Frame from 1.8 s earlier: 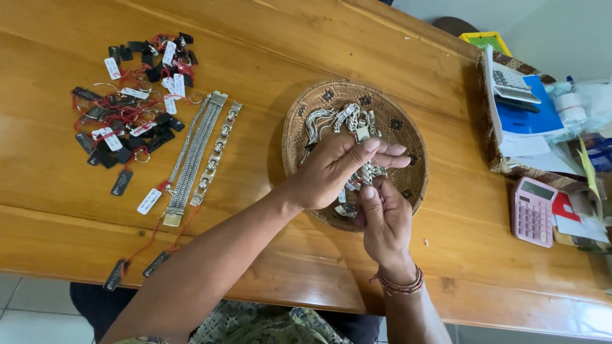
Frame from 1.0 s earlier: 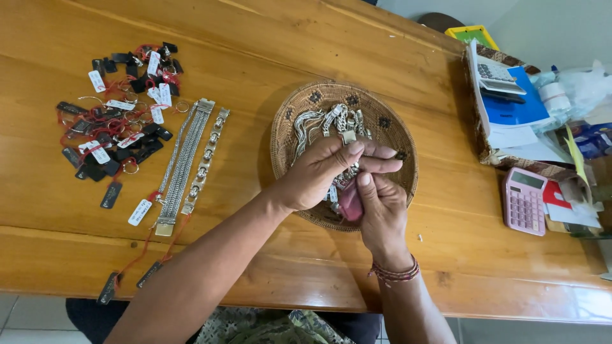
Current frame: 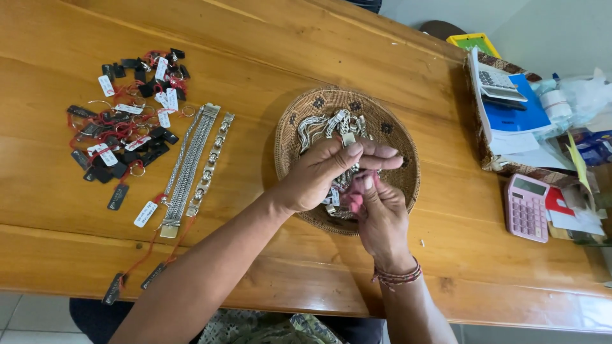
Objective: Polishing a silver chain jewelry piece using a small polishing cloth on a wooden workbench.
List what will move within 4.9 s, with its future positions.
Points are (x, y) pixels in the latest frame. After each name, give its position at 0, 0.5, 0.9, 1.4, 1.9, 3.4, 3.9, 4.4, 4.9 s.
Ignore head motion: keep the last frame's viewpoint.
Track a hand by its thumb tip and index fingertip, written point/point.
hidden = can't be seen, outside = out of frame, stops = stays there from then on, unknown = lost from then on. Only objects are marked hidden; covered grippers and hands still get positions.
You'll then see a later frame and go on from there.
silver chain bracelet: (350, 169) (347, 140) (346, 142) (347, 160) (359, 173) (359, 167) (362, 169) stops
small maroon polishing cloth: (359, 194) (347, 179) (350, 182) (351, 192) (356, 195) (371, 183) (370, 182) (374, 181) (376, 182)
left hand: (357, 144)/(392, 153) (361, 145)/(392, 151) (367, 152)/(396, 159) (365, 153)/(396, 159) (391, 156)/(398, 182) (366, 152)/(365, 163) (364, 154)/(360, 172) (373, 155)/(370, 177) (368, 153)/(363, 183)
right hand: (369, 176)/(346, 189) (359, 170)/(345, 181) (357, 177)/(347, 180) (357, 174)/(342, 183) (364, 174)/(353, 194) (365, 174)/(361, 177) (366, 172)/(364, 185) (371, 169)/(361, 191) (367, 170)/(359, 182)

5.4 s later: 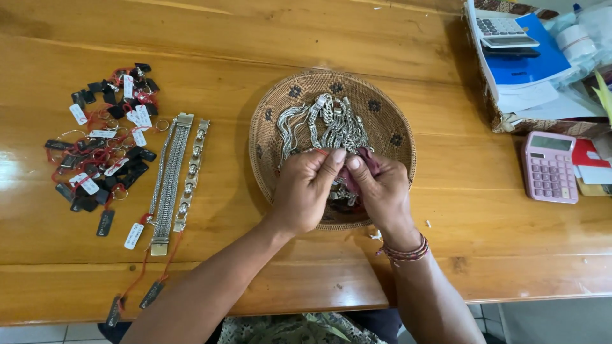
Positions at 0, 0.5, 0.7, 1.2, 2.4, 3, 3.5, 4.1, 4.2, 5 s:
silver chain bracelet: (345, 158) (336, 159) (334, 161) (342, 163) (346, 176) (346, 173) (341, 170) (339, 168) (339, 167) (325, 169)
small maroon polishing cloth: (360, 170) (359, 172) (356, 175) (362, 167) (364, 159) (367, 160) (360, 173) (362, 170) (360, 169) (350, 182)
left hand: (342, 148)/(341, 185) (325, 138)/(341, 161) (327, 136)/(343, 152) (336, 152)/(342, 149) (348, 167)/(346, 160) (345, 161)/(345, 161) (341, 156)/(341, 160) (336, 149)/(338, 154) (336, 149)/(338, 154) (322, 137)/(324, 145)
right hand: (344, 158)/(341, 177) (344, 165)/(339, 176) (342, 171)/(336, 179) (352, 161)/(345, 171) (355, 163)/(347, 180) (358, 168)/(349, 184) (342, 180)/(342, 191) (342, 179)/(332, 175) (344, 173)/(333, 180) (344, 183)/(342, 179)

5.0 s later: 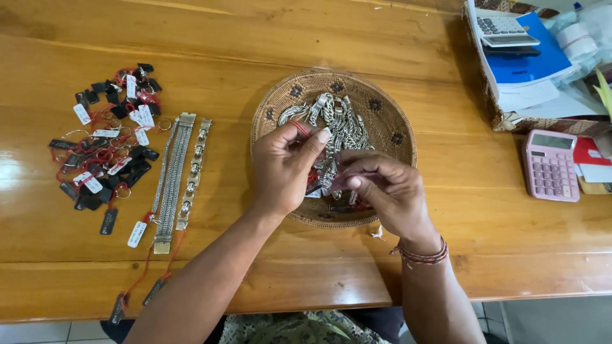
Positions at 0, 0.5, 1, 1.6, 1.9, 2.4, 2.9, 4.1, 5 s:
silver chain bracelet: (327, 167) (340, 155) (340, 158) (345, 168) (342, 165) (343, 163) (336, 163) (327, 153) (336, 153)
small maroon polishing cloth: (352, 180) (335, 173) (339, 183) (352, 184) (346, 185) (348, 193) (345, 195) (344, 164) (352, 163)
left hand: (324, 135)/(326, 143) (335, 143)/(336, 149) (341, 149)/(339, 161) (351, 157)/(349, 174) (345, 153)/(343, 170) (340, 156)/(337, 171) (329, 145)/(324, 162) (326, 141)/(324, 158) (334, 150)/(330, 169)
right hand: (345, 180)/(343, 177) (339, 166)/(334, 155) (341, 166)/(332, 166) (353, 160)/(342, 186) (345, 166)/(340, 186) (344, 168)/(341, 186) (341, 172)/(338, 173) (339, 165)/(332, 171) (339, 169)/(333, 172)

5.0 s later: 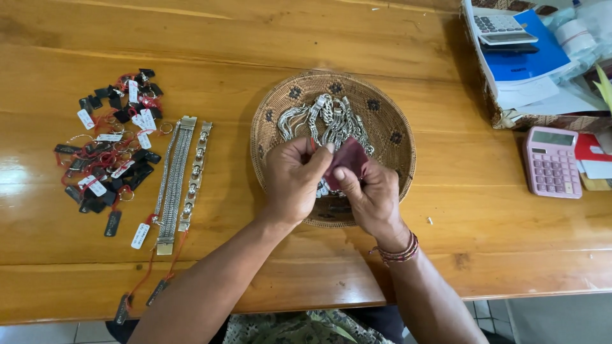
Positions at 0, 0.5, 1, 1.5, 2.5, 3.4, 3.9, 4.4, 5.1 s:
silver chain bracelet: (332, 153) (338, 156) (339, 157) (337, 182) (334, 154) (341, 157) (341, 153) hidden hidden
small maroon polishing cloth: (347, 162) (350, 164) (349, 166) (348, 152) (333, 178) (337, 178) (343, 174) (346, 174) (339, 175)
left hand: (330, 150)/(326, 169) (339, 149)/(336, 169) (339, 152)/(335, 171) (332, 145)/(334, 158) (331, 142)/(331, 161) (336, 148)/(334, 166) (341, 151)/(338, 170) (343, 153)/(340, 171) (337, 147)/(335, 165)
right hand: (335, 168)/(330, 171) (345, 165)/(333, 185) (349, 170)/(334, 193) (348, 163)/(349, 157) (342, 169)/(337, 172) (348, 160)/(344, 177) (346, 164)/(342, 183) (352, 162)/(348, 190) (344, 168)/(337, 192)

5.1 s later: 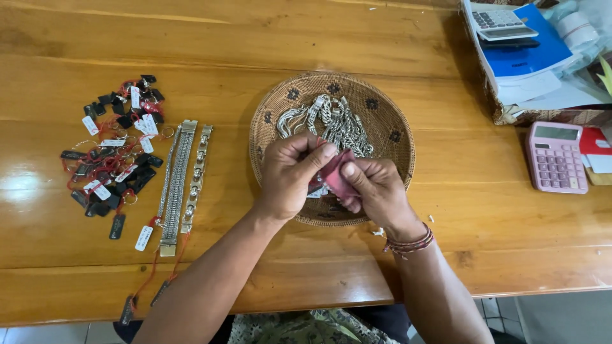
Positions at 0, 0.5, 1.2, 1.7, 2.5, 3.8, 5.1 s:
silver chain bracelet: hidden (320, 149) (317, 154) (316, 150) (327, 152) (330, 150) (335, 159)
small maroon polishing cloth: (338, 175) (331, 173) (332, 188) (331, 178) (331, 177) (333, 172) (336, 172)
left hand: (334, 146)/(332, 165) (317, 133)/(317, 147) (308, 127)/(308, 140) (310, 127)/(309, 143) (321, 135)/(316, 161) (324, 140)/(322, 159) (332, 148)/(333, 167)
right hand: (342, 168)/(336, 191) (333, 170)/(329, 188) (332, 172)/(323, 190) (329, 169)/(331, 186) (331, 168)/(335, 181) (338, 163)/(331, 173) (336, 165)/(333, 181)

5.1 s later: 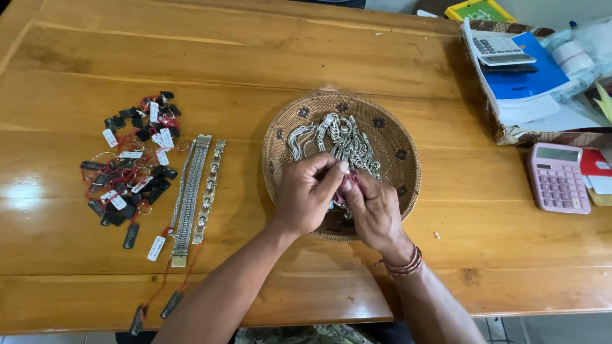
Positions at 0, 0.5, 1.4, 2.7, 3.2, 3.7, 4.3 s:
silver chain bracelet: (346, 174) (346, 170) (347, 178) (330, 167) (328, 159) (337, 171) (344, 177)
small maroon polishing cloth: (346, 186) (349, 188) (354, 191) (337, 205) (329, 185) (324, 202) (317, 208)
left hand: (345, 163)/(345, 182) (346, 164)/(349, 182) (347, 167)/(344, 187) (321, 141)/(326, 157) (319, 138)/(323, 154) (324, 143)/(327, 160) (340, 152)/(336, 155)
right hand: (346, 180)/(343, 195) (348, 178)/(343, 195) (346, 187)/(347, 204) (337, 194)/(330, 197) (346, 185)/(342, 202) (330, 193)/(339, 203) (332, 198)/(341, 196)

